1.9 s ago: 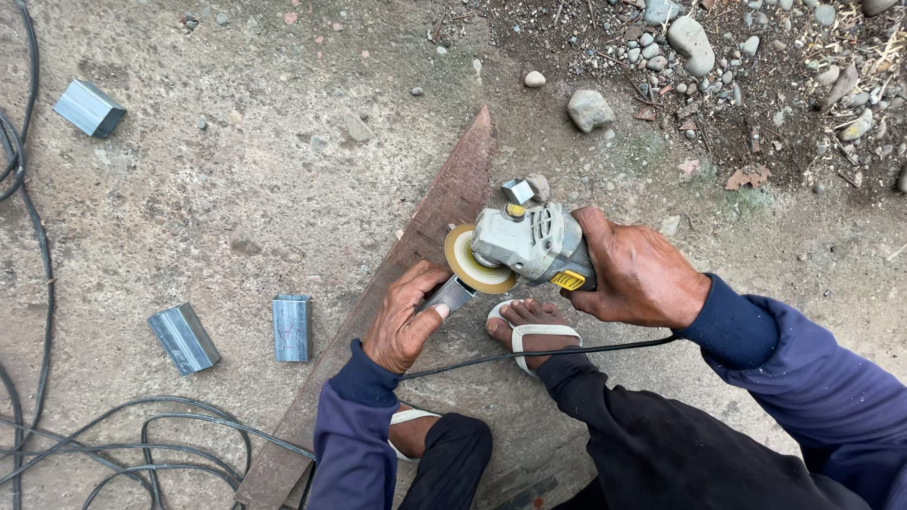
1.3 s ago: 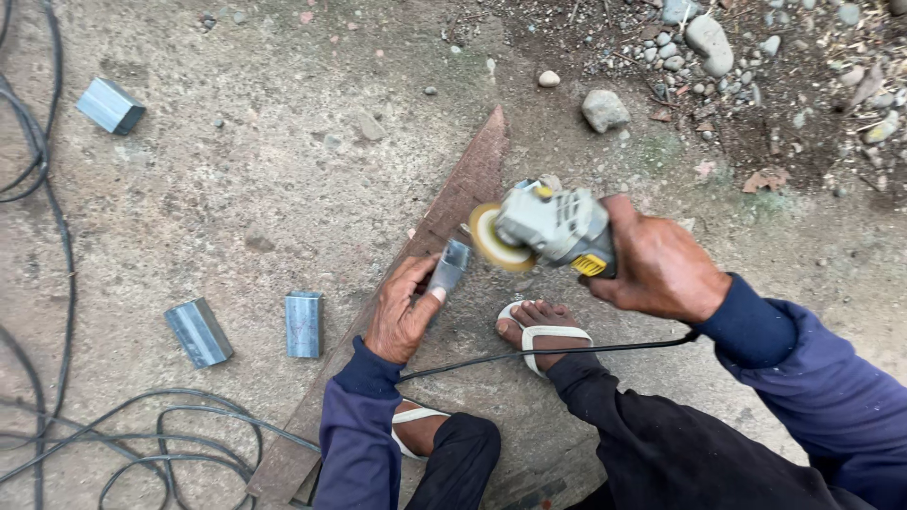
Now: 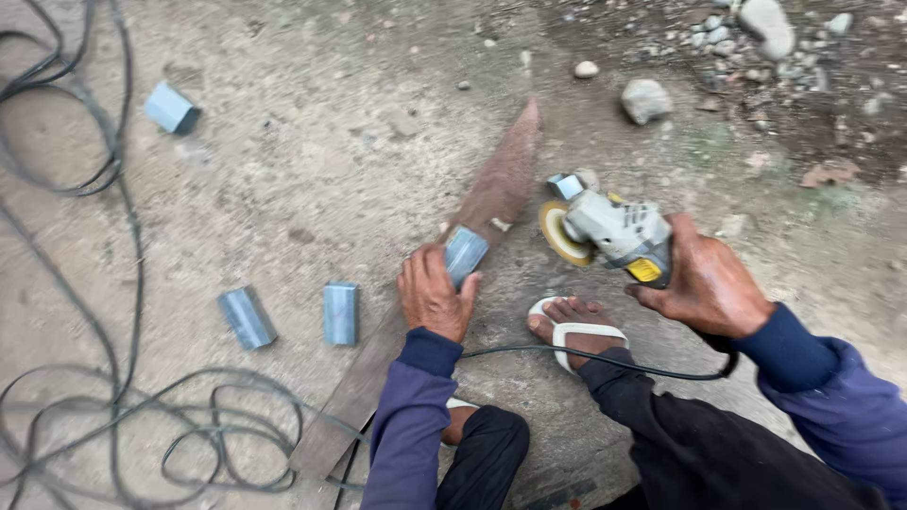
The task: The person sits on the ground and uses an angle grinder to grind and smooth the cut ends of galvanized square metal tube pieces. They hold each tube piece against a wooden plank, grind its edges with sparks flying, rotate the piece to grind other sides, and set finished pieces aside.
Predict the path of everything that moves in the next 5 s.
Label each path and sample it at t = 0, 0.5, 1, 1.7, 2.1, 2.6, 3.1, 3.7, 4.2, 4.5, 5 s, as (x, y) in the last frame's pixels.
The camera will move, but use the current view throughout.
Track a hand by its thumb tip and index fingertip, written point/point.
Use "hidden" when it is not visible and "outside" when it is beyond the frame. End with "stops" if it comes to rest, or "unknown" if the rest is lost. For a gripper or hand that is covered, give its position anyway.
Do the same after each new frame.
grey and yellow angle grinder: (618, 234) (629, 236) (625, 240) (619, 243) (616, 244) (609, 246) (615, 246) (614, 250) (621, 247) (621, 243) (543, 265)
galvanized metal tube piece: (462, 254) (460, 251) (460, 251) (476, 241) (476, 240) (475, 241) (467, 254) (437, 247) (448, 254) (455, 285) (372, 394)
galvanized metal tube piece: (340, 313) (337, 301) (461, 259) (470, 257) (469, 256) (469, 256) (451, 250) (424, 256) (427, 271) (425, 292) (328, 397)
left hand: (485, 265)/(446, 231) (365, 299)/(314, 280) (469, 278)/(441, 238) (474, 274)/(443, 236) (474, 273)/(442, 236) (474, 274)/(442, 234) (473, 261)/(440, 245) (422, 226)/(425, 228) (462, 280)/(418, 242) (460, 318)/(441, 271) (357, 428)/(367, 364)
right hand: (637, 294)/(667, 224) (645, 295)/(679, 224) (636, 293)/(672, 228) (637, 298)/(670, 239) (635, 298)/(665, 235) (631, 299)/(661, 239) (633, 300)/(663, 235) (635, 307)/(665, 241) (638, 305)/(666, 235) (642, 303)/(666, 222) (584, 324)/(582, 234)

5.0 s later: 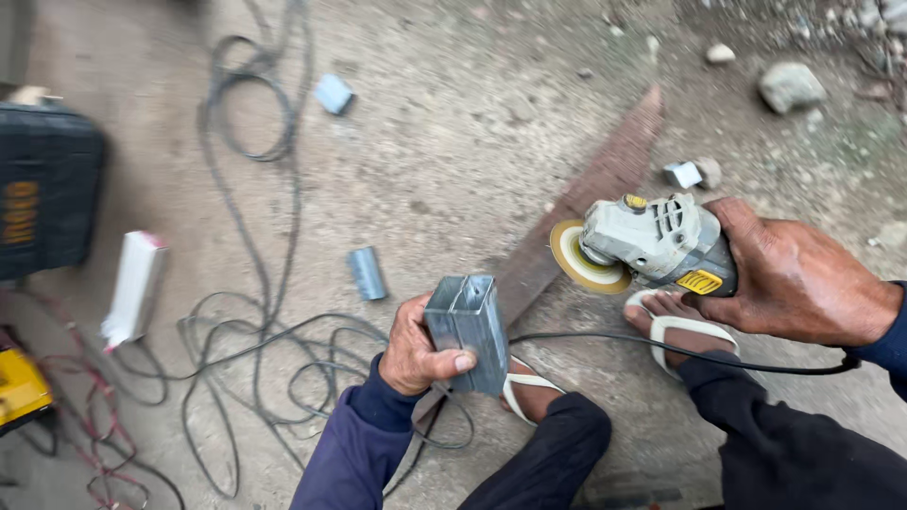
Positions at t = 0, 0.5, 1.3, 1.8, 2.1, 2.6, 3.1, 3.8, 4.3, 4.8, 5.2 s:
grey and yellow angle grinder: (658, 245) (566, 309) (587, 292) (583, 301) (580, 308) (590, 299) (588, 304) (591, 308) (590, 311) (602, 285) (599, 298)
galvanized metal tube piece: (482, 331) (431, 428) (478, 371) (486, 385) (496, 387) (506, 382) (507, 381) (516, 381) (514, 377) (510, 379) (504, 383)
galvanized metal tube piece: (448, 323) (395, 423) (454, 337) (465, 350) (473, 350) (485, 344) (486, 341) (496, 341) (493, 338) (488, 340) (482, 341)
left hand: (465, 359)/(476, 313) (426, 470)/(407, 375) (452, 389)/(493, 341) (464, 402)/(501, 359) (473, 400)/(508, 357) (483, 394)/(519, 350) (486, 389)/(521, 346) (493, 384)/(526, 346) (491, 381)/(530, 339) (483, 390)/(521, 347) (479, 394)/(515, 352)
right hand: (698, 310)/(707, 216) (657, 377)/(614, 247) (654, 342)/(620, 246) (663, 348)/(621, 263) (658, 352)/(614, 270) (673, 346)/(625, 268) (668, 351)/(621, 272) (679, 356)/(622, 269) (672, 356)/(623, 273) (671, 338)/(642, 247) (677, 351)/(638, 262)

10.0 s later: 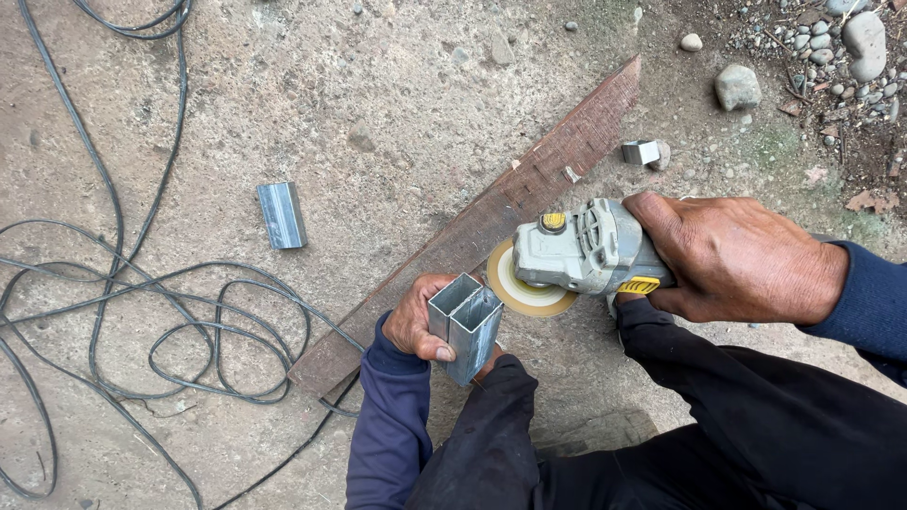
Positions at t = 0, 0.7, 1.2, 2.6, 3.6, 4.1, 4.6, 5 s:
grey and yellow angle grinder: (585, 252) (583, 256) (580, 263) (599, 205) (706, 165) (642, 225) (599, 243) (577, 236)
galvanized metal tube piece: (476, 336) (475, 334) (479, 336) (487, 216) (474, 236) (477, 229) (493, 220) (489, 215)
galvanized metal tube piece: (452, 300) (453, 299) (457, 297) (471, 235) (464, 252) (468, 244) (483, 236) (481, 234)
left hand: (448, 354)/(482, 307) (451, 351)/(488, 303) (457, 347)/(492, 297) (502, 227)/(457, 191) (495, 238)/(433, 208) (496, 237)/(434, 202) (505, 232)/(454, 201) (506, 234)/(452, 200)
right hand: (656, 303)/(630, 216) (658, 306)/(627, 222) (653, 318)/(623, 227) (638, 255)/(653, 175) (709, 248)/(746, 143) (648, 290)/(691, 224) (621, 303)/(642, 236) (607, 294)/(620, 227)

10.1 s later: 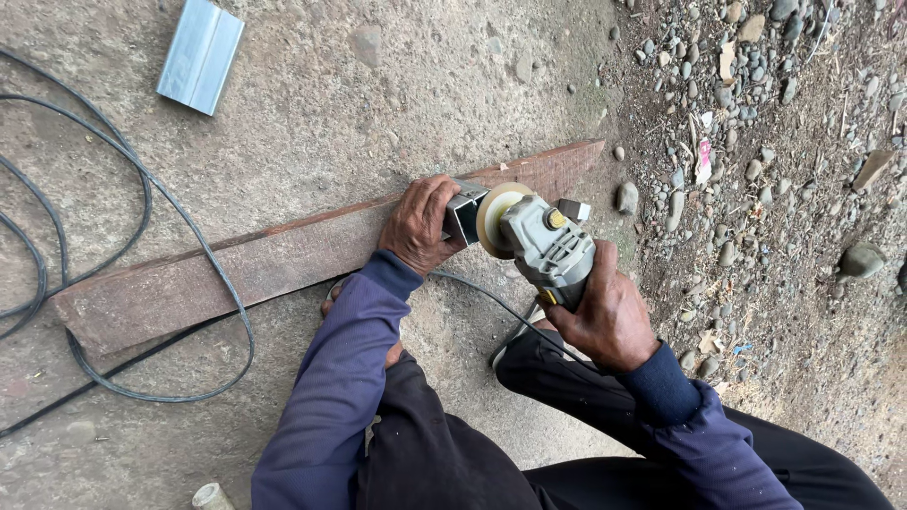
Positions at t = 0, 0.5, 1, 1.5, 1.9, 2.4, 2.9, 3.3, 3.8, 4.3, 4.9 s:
grey and yellow angle grinder: (546, 245) (550, 266) (584, 219) (565, 197) (559, 218) (558, 202) (556, 232) (551, 244) (551, 246) (554, 207) (545, 217)
galvanized metal tube piece: (478, 204) (484, 208) (488, 207) (488, 212) (486, 212) (487, 212) (484, 212) (484, 200) (485, 199) (487, 215) (487, 224)
left hand: (487, 227)/(466, 167) (488, 227)/(466, 167) (471, 238)/(471, 174) (465, 238)/(470, 175) (464, 238)/(470, 173) (464, 238)/(470, 174) (463, 239)/(468, 176) (465, 240)/(467, 177) (466, 238)/(469, 174) stops
right hand: (546, 298)/(589, 250) (553, 319)/(593, 270) (567, 273)/(617, 224) (562, 245)/(607, 188) (564, 266)/(600, 209) (563, 252)/(599, 192) (564, 278)/(601, 219) (559, 290)/(595, 231) (556, 294)/(593, 233) (560, 254)/(596, 195) (565, 264)/(591, 201)

